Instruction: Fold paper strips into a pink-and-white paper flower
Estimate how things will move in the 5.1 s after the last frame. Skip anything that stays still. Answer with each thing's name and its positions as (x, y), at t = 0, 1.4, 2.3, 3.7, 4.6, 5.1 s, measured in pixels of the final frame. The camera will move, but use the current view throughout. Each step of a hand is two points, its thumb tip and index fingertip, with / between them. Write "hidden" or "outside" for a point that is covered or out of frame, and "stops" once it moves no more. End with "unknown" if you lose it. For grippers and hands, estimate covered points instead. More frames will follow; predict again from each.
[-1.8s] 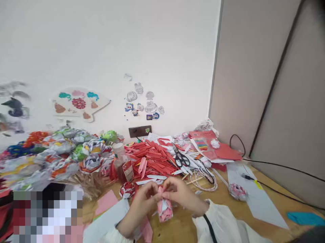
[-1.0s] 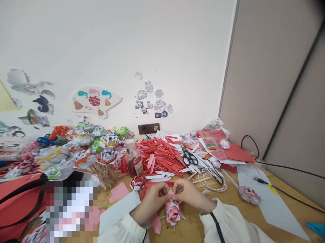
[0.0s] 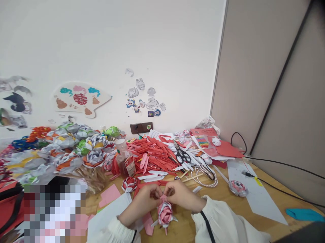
pink-and-white paper flower: (165, 212) (163, 204) (163, 202) (168, 176) (161, 193) (160, 193)
left hand: (168, 201)/(162, 199) (164, 188)/(157, 192) (160, 186)/(157, 191) (164, 186)/(158, 185) (162, 201)/(167, 191) (164, 197)/(167, 191)
right hand: (162, 200)/(164, 199) (161, 193)/(162, 203) (164, 183)/(161, 194) (172, 167)/(171, 170) (164, 184)/(164, 185) (164, 180)/(166, 183)

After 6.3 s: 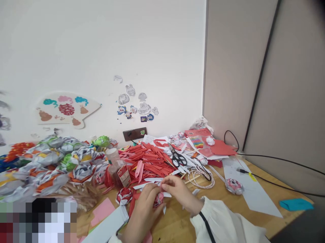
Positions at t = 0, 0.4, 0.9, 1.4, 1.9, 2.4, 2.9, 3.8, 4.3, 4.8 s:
pink-and-white paper flower: (159, 198) (161, 200) (162, 203) (162, 204) (160, 201) (161, 208) (161, 204) (162, 213) (164, 216) (162, 210)
left hand: (161, 202)/(164, 193) (164, 204)/(166, 189) (159, 190)/(163, 189) (160, 191)/(161, 195) (157, 197)/(161, 198) (160, 196)/(159, 202) (157, 197)/(159, 203) (161, 200)/(160, 202) (163, 203)/(159, 207) (159, 199)/(161, 203)
right hand: (160, 186)/(162, 186) (160, 190)/(163, 187) (161, 191)/(159, 190) (159, 192)/(162, 190) (159, 194)/(160, 193) (158, 197)/(162, 196) (160, 193)/(160, 195) (159, 198)/(164, 199) (160, 205)/(163, 201) (160, 199)/(161, 198)

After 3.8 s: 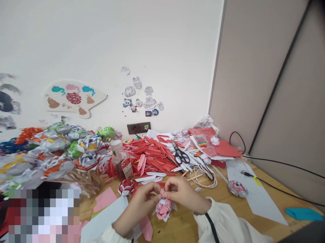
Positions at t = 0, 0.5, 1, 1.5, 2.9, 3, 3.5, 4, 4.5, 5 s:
left hand: (163, 194)/(162, 196) (165, 198)/(160, 200) (161, 193)/(163, 197) (160, 193)/(162, 198) (164, 196)/(164, 201) (163, 197)/(164, 204) (161, 195)/(163, 196) (160, 196)/(161, 202) (160, 195)/(162, 201) (160, 196)/(160, 202)
right hand: (161, 192)/(166, 194) (161, 198)/(164, 195) (162, 193)/(163, 192) (161, 194)/(163, 192) (162, 199)/(165, 198) (162, 200)/(166, 198) (160, 196)/(163, 195) (162, 196)/(164, 199) (162, 194)/(164, 199) (163, 193)/(164, 198)

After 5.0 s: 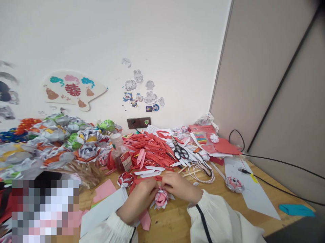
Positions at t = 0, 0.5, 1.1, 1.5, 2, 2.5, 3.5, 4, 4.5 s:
pink-and-white paper flower: (161, 198) (159, 201) (160, 201) (161, 202) (160, 201) (159, 193) (152, 181) (140, 178) (148, 181)
thin wooden stick: hidden hidden hidden hidden hidden hidden hidden (167, 186) (172, 178)
left hand: (158, 189)/(158, 195) (161, 189)/(158, 191) (161, 186)/(156, 189) (162, 189)/(158, 191) (163, 188)/(156, 190) (158, 181)/(154, 184) (162, 187)/(157, 172) (146, 176)/(143, 168) (155, 180)/(150, 171)
right hand: (161, 187)/(162, 191) (159, 189)/(157, 190) (160, 190)/(157, 196) (158, 191)/(157, 195) (159, 195)/(156, 196) (164, 178)/(159, 183) (161, 177)/(160, 178) (160, 183)/(162, 185) (158, 174)/(155, 177)

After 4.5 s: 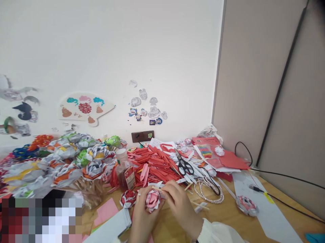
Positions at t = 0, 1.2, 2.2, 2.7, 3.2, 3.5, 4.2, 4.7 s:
pink-and-white paper flower: (153, 200) (156, 204) stops
thin wooden stick: (178, 197) (177, 199) (177, 200) (180, 204) (181, 206) (180, 207) (181, 207) (183, 211)
left hand: (160, 199)/(155, 188) (160, 205)/(154, 184) (161, 205)/(152, 185) (158, 205)/(152, 186) (154, 206)/(153, 189) stops
right hand: (163, 193)/(159, 195) (165, 197)/(159, 197) (165, 198)/(161, 201) (168, 198)/(166, 200) (168, 198)/(163, 199) (167, 199)/(164, 199) (165, 197)/(165, 201) (169, 200)/(162, 195)

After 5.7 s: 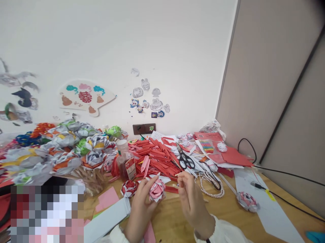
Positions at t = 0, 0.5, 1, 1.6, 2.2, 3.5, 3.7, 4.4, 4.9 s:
pink-and-white paper flower: (157, 190) (161, 196) (163, 198) (162, 198) (163, 201) (163, 198) (163, 199) (164, 198) (161, 183)
thin wooden stick: (188, 186) (196, 190) (196, 191) (193, 194) (189, 193) (190, 194) (188, 195) (189, 191) (187, 192)
left hand: (159, 194)/(159, 177) (157, 199)/(162, 181) (156, 202)/(163, 178) (156, 202)/(162, 177) (156, 203)/(164, 178) (155, 201)/(162, 178) (156, 201)/(162, 178) (160, 203)/(159, 174) (163, 194)/(158, 177)
right hand: (181, 186)/(176, 179) (169, 186)/(166, 187) (172, 188)/(167, 189) (171, 189)/(164, 188) (168, 191)/(168, 195) (168, 191)/(166, 194) (170, 193)/(166, 194) (175, 186)/(166, 184) (175, 182)/(170, 185)

